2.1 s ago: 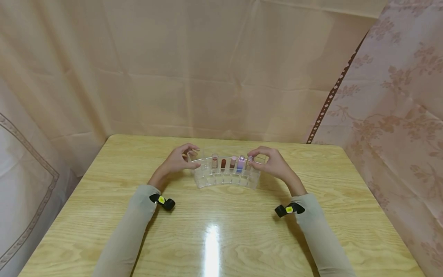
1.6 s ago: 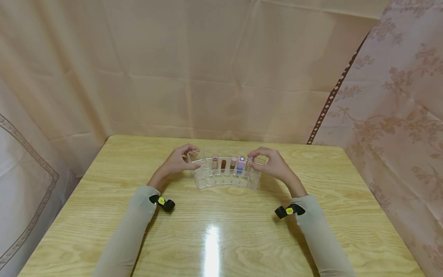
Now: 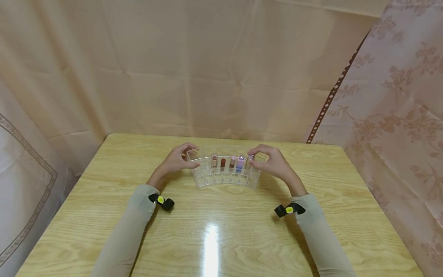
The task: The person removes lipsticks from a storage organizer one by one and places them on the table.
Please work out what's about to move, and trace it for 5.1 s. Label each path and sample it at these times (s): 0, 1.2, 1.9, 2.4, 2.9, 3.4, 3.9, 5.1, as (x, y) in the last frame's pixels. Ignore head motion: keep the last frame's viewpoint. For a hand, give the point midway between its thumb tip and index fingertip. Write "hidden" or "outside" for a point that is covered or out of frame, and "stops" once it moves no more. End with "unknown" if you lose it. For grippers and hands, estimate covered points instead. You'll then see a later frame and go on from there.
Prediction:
gold-beige lipstick tube: (249, 162) (251, 160) (254, 158) (255, 157) (260, 154) (269, 149) (277, 148) (282, 149)
right hand: (250, 159) (252, 157) (254, 154) (256, 153) (262, 150) (271, 144) (279, 143) (284, 145)

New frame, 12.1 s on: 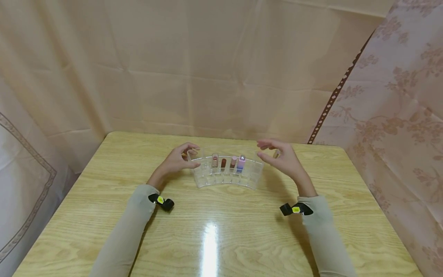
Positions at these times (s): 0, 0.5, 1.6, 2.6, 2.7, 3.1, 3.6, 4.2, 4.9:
right hand: (258, 148) (249, 153) (243, 158) stops

